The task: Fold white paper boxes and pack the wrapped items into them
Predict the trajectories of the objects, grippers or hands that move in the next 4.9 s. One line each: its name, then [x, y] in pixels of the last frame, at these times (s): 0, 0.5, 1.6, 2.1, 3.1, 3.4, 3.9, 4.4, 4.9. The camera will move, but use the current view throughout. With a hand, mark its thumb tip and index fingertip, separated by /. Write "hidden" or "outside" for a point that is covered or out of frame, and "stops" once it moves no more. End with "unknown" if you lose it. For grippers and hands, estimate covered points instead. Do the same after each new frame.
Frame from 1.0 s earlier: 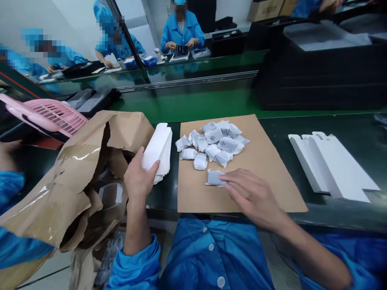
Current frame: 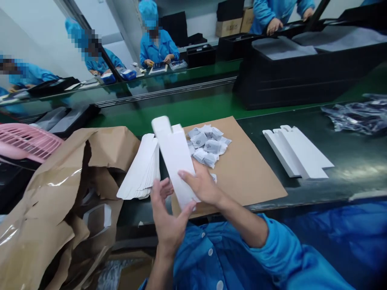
white paper box: [178, 164] [201, 193] [209, 178] [173, 208] [191, 213] [192, 213] [192, 222] [193, 191] [194, 194]
small wrapped packet: [213, 178] [213, 178] [213, 178] [213, 178] [213, 178] [213, 178] [213, 178] [216, 175] [242, 187]
left hand: [179, 193]/[142, 174] [182, 192]/[184, 195] [196, 215]/[157, 190] [186, 212]/[158, 183] [203, 213]/[181, 189] [203, 214]/[178, 183] [199, 220]/[184, 190] [178, 190]/[160, 176] [193, 199]/[205, 186]
right hand: [180, 174]/[177, 165] [212, 201]/[205, 177] [226, 201]/[221, 181] [201, 192]/[197, 177] [191, 196]/[190, 191] [195, 198]/[190, 197] [187, 212]/[180, 206] [219, 180]/[216, 169] [245, 195]/[241, 182]

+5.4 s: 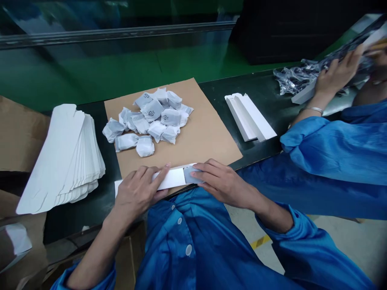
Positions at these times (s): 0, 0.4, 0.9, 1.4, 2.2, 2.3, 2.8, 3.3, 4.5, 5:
white paper box: [162, 180] [161, 184] [166, 181] [179, 134] [226, 123] stops
white paper box: hidden hidden [27, 164] [27, 164] [29, 151] [4, 150] [133, 184] [158, 192] [139, 196] [143, 205]
small wrapped packet: [193, 174] [187, 170] [187, 163] hidden hidden hidden hidden hidden hidden hidden
left hand: [165, 184]/[171, 166] [164, 184]/[167, 166] [172, 180]/[171, 162] [195, 138]/[162, 119] [56, 165]/[9, 155] [72, 167]/outside [109, 181]/[111, 175] [136, 197]/[141, 187] [161, 178]/[136, 159] [165, 182]/[147, 169]
right hand: [199, 183]/[189, 176] [194, 169]/[186, 165] [186, 174]/[178, 168] [200, 168]/[203, 141] [136, 175]/[125, 168] [108, 181]/[104, 157] [166, 183]/[155, 161] [170, 198]/[152, 176] [152, 183]/[141, 167] [142, 174]/[152, 167]

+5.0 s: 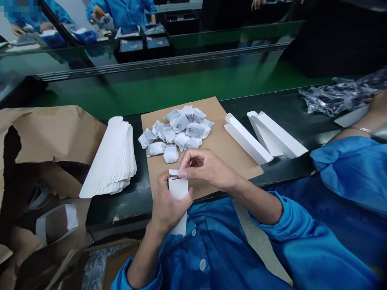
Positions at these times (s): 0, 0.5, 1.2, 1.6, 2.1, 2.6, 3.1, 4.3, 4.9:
white paper box: [178, 200] [174, 203] [184, 208] [179, 183] [179, 183] [181, 181] [186, 190] [182, 190] [189, 173]
small wrapped packet: hidden hidden hidden hidden [217, 135] [213, 169] [215, 173] [203, 175] hidden
left hand: [188, 188]/[175, 173] [187, 189]/[159, 164] [186, 186]/[169, 169] [156, 171]/[139, 163] [175, 188]/[185, 174] [177, 190]/[181, 174] [183, 197]/[183, 180] [181, 196]/[177, 182] [192, 182]/[182, 167]
right hand: [177, 175]/[183, 171] [174, 180]/[174, 178] [173, 187]/[163, 183] [193, 131]/[190, 125] [212, 139]/[214, 133] [216, 168]/[222, 164] [218, 173]/[224, 169] [203, 179]/[199, 170] [206, 169]/[203, 163]

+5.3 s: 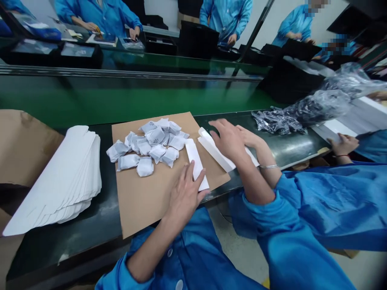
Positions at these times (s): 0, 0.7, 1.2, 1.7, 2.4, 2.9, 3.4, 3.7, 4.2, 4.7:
white paper box: [216, 151] [230, 142] [238, 143] stops
white paper box: [197, 165] [222, 143] [232, 143] stops
white paper box: [51, 177] [51, 177] [71, 163] [83, 159] [118, 203] [162, 194] [170, 201] [164, 171] [148, 201] [150, 209]
left hand: [205, 191]/[205, 171] [238, 162]/[236, 150] [102, 166]/[77, 153] [68, 171]/[50, 164] [22, 196]/[28, 165] [137, 202]/[142, 194] [138, 205]/[144, 202] [148, 210]/[105, 182] [162, 196]/[144, 175] [162, 200]/[150, 184]
right hand: [211, 137]/[207, 131] [246, 165]/[243, 158] [187, 191]/[179, 186] [119, 188]/[114, 175] [119, 182]/[124, 187] [163, 203]/[150, 183] [178, 199]/[165, 189] [181, 187]/[179, 169] [157, 196]/[150, 182] [150, 192]/[154, 182]

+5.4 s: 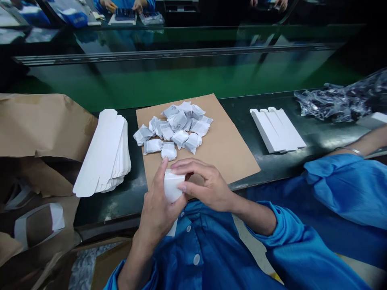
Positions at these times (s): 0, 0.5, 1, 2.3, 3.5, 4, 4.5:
white paper box: [173, 196] [177, 209] [174, 186] [172, 188] [257, 137] [252, 136] [252, 136]
white paper box: hidden hidden [101, 152] [101, 152] [107, 141] [108, 137] [180, 180]
small wrapped packet: [193, 143] [193, 143] [197, 153] [205, 179] hidden hidden hidden
left hand: [184, 188]/[165, 158] [182, 191]/[163, 167] [158, 193]/[147, 172] [172, 190]/[174, 174] [114, 151]/[90, 139] [113, 156]/[89, 138] [155, 178]/[152, 173]
right hand: [179, 184]/[172, 177] [178, 188]/[167, 179] [202, 156]/[194, 149] [212, 187]/[199, 179] [255, 111]/[251, 109] [155, 167]/[154, 147] [188, 191]/[181, 164]

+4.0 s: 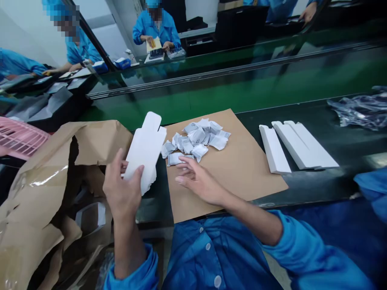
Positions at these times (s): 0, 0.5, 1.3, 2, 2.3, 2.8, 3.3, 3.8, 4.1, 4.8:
white paper box: [144, 151] [200, 191] [203, 186] [197, 200] [200, 207] [198, 208] [203, 216] [199, 196] stops
small wrapped packet: [200, 151] [200, 151] [200, 151] [200, 151] [200, 151] [200, 151] [200, 151] [199, 156] [219, 164] [226, 196]
left hand: [147, 166]/[132, 152] [178, 187]/[175, 183] [170, 189]/[166, 179] [206, 195]/[198, 182] [206, 194]/[197, 181] [206, 196]/[189, 169] [211, 206]/[200, 192] [179, 187]/[167, 173] [197, 205]/[209, 190] [193, 204]/[196, 189]
right hand: [178, 178]/[177, 160] [207, 203]/[200, 176] [223, 190]/[219, 175] [206, 186]/[200, 181] [202, 173]/[204, 176] [196, 185]/[195, 183] [201, 204]/[197, 202] [205, 157]/[200, 156] [218, 160]/[217, 158] [235, 208]/[223, 198]

